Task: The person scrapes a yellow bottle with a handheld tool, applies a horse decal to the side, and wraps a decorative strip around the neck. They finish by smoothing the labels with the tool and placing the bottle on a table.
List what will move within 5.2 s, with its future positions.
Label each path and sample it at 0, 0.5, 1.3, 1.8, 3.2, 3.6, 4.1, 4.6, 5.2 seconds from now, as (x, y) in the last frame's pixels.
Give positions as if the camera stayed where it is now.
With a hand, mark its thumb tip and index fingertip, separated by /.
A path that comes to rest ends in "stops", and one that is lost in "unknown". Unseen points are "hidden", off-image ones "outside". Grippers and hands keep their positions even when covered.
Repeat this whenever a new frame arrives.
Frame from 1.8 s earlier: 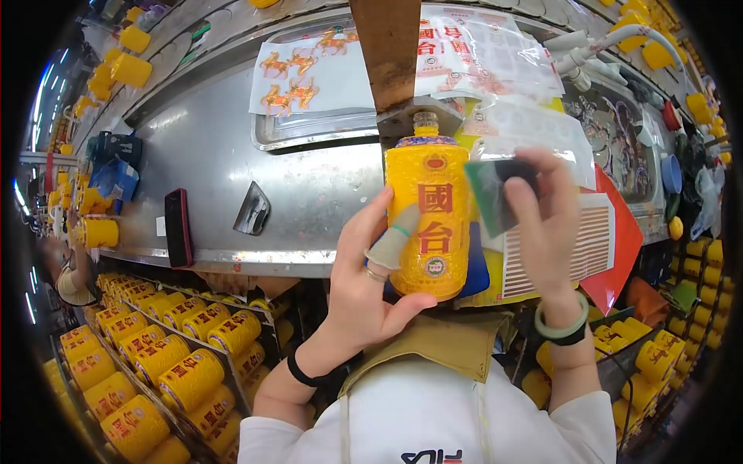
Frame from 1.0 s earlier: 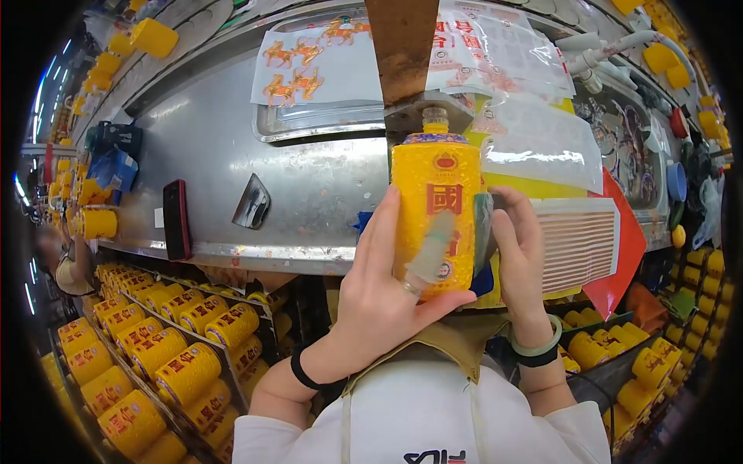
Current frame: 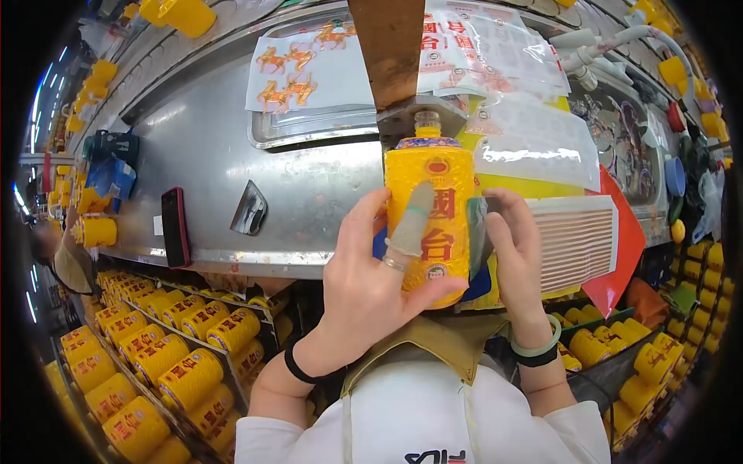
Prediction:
yellow bottle: (431, 216) (427, 228) (426, 235) (415, 234) (426, 246) (426, 246) (425, 238) (421, 228) (422, 224)
green and black scraper: (477, 230) (428, 233) (582, 156) (476, 63) (544, 270) (553, 259) (501, 222) stops
horse decal: (300, 89) (300, 89) (300, 89) (300, 89) (309, 137) (473, 247) (425, 231) (435, 212) (437, 213)
left hand: (458, 280)/(430, 195) (433, 306)/(392, 220) (437, 296)/(410, 237) (395, 284)/(357, 202) (286, 142)/(292, 100) (383, 233)/(420, 220) (378, 218)/(358, 163) (422, 195)/(391, 140) (408, 209)/(383, 159)
right hand: (487, 216)/(485, 192) (457, 213)/(435, 187) (558, 138)/(552, 114) (452, 65)/(435, 55) (505, 246)/(505, 221) (523, 235)/(522, 215) (448, 221)/(479, 155) (460, 205)/(473, 155) (452, 212)/(466, 159)

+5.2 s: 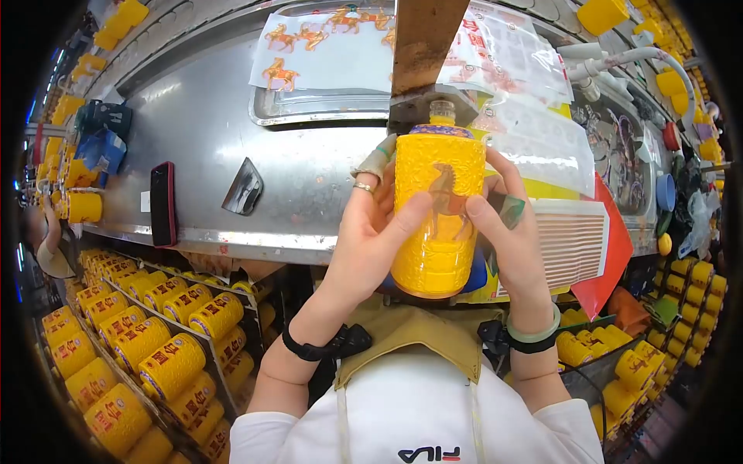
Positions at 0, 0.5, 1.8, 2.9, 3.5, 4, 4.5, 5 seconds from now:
yellow bottle: (438, 209) (436, 210) (430, 206) (435, 203) (427, 201) (420, 199) (417, 201) (410, 202)
green and black scraper: (509, 211) (509, 211) (507, 218) (511, 217) (511, 205) (508, 211) (508, 225) (452, 189)
left hand: (420, 194)/(394, 144) (422, 200)/(397, 145) (397, 192)/(393, 143) (436, 236)/(398, 150) unknown
right hand: (462, 201)/(476, 152) (461, 204)/(477, 152) (475, 192)/(480, 151) (472, 198)/(479, 152) (519, 177)/(512, 130) (464, 200)/(481, 150) (486, 196)/(487, 150) (481, 190)/(451, 151)

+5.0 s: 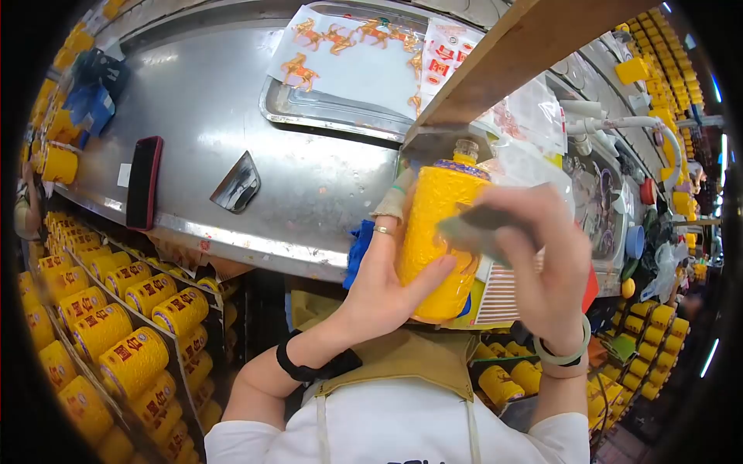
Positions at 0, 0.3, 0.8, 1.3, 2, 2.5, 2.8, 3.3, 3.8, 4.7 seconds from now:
green and black scraper: (482, 230) (481, 192) (529, 232) (522, 256) (523, 227) (509, 240) (508, 241) (508, 243) (499, 245) (495, 216)
left hand: (451, 263)/(410, 176) (446, 266)/(415, 179) (455, 313)/(458, 235) (439, 306)/(479, 246) (427, 315)/(405, 227) (445, 224)/(436, 178) (450, 225)/(443, 181) (466, 230)/(434, 163) (449, 209)/(432, 160) (379, 203)/(416, 171)
right hand: (503, 233)/(491, 198) (519, 222)/(500, 192) (539, 229)/(547, 206) (532, 245)/(534, 226) (535, 222)/(533, 200) (473, 235)/(490, 187) (471, 235)/(490, 187) (478, 238)/(491, 185) (491, 237)/(502, 187) (498, 255)/(483, 242)

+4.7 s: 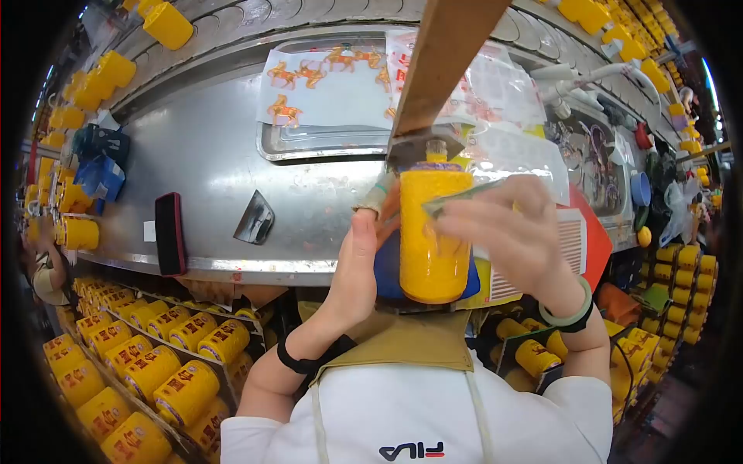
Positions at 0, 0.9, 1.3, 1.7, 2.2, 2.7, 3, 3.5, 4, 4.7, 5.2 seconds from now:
yellow bottle: (435, 229) (479, 237) (468, 233) (445, 225) (445, 227) (440, 237) (440, 237) (448, 235) (440, 229) stops
green and black scraper: (459, 201) (461, 289) (483, 230) (493, 227) (492, 221) (480, 237) (472, 247) (456, 267) (499, 225) (484, 230) (487, 212)
horse decal: (445, 226) (485, 234) (472, 230) (447, 226) (452, 227) (450, 231) (450, 231) (458, 232) (437, 227) stops
left hand: (359, 212)/(395, 177) (442, 312)/(418, 199) (481, 312)/(461, 225) (443, 279)/(471, 225) (457, 285)/(439, 212) (407, 318)/(373, 202) (352, 293)/(360, 191) (427, 344)/(403, 207) (440, 290)/(433, 223) (448, 285)/(441, 225) (443, 286)/(427, 219)
right hand: (471, 232)/(451, 224) (469, 318)/(463, 322) (493, 219)/(494, 201) (505, 213)/(504, 196) (500, 210)/(500, 191) (472, 194)/(456, 180) (450, 273)/(438, 255) (465, 295)/(458, 300) (506, 218)/(507, 200) (496, 219)/(492, 200) (455, 219)/(469, 195)

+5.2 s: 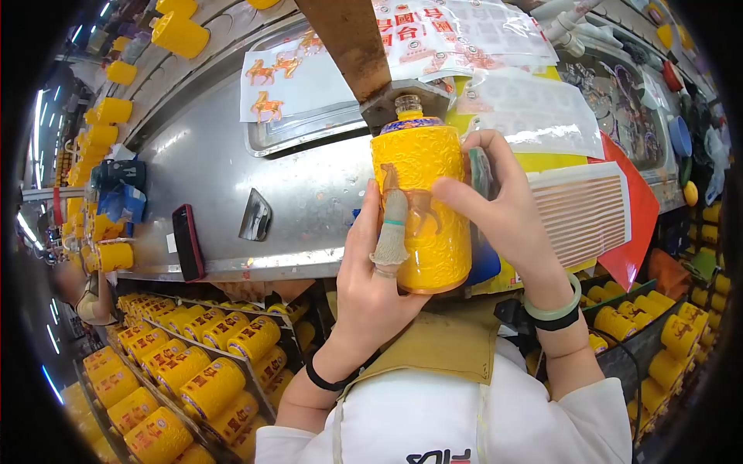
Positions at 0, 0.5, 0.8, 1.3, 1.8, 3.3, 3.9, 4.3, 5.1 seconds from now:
green and black scraper: (479, 173) (477, 172) (478, 170) (487, 180) (485, 198) (459, 204) (538, 192) (556, 166) (583, 121)
left hand: (444, 271)/(396, 192) (442, 270)/(399, 194) (443, 271)/(398, 195) (444, 270)/(410, 200) (441, 263)/(442, 210) (434, 271)/(373, 198) (448, 277)/(372, 190) (443, 272)/(369, 195) (451, 276)/(380, 190)
right hand: (433, 187)/(456, 154) (428, 188)/(454, 154) (436, 179)/(454, 153) (444, 194)/(458, 162) (488, 171)/(462, 160) (480, 239)/(463, 232) (543, 201)/(533, 172) (604, 95)/(614, 87) (561, 111)/(566, 104)

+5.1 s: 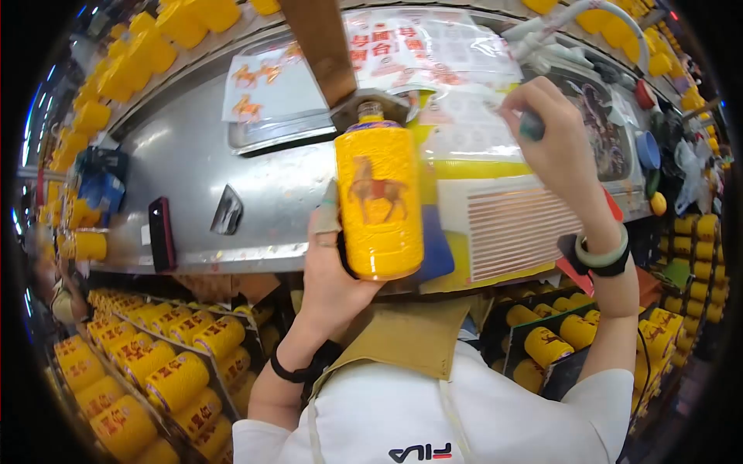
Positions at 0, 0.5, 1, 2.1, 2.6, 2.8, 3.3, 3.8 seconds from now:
green and black scraper: (529, 125) (451, 182) (441, 238) stops
small gold text decal: (492, 109) (383, 239) stops
left hand: (405, 268)/(340, 184) (366, 233)/(338, 177) (368, 246)/(342, 202) (377, 247)/(338, 184) (361, 242)/(333, 187) (366, 245)/(339, 186) unknown
right hand: (509, 117)/(514, 111) (419, 210)/(404, 222) (393, 245)/(417, 225) (394, 241)/(418, 224) (403, 235)/(420, 225) (399, 240)/(418, 226) stops

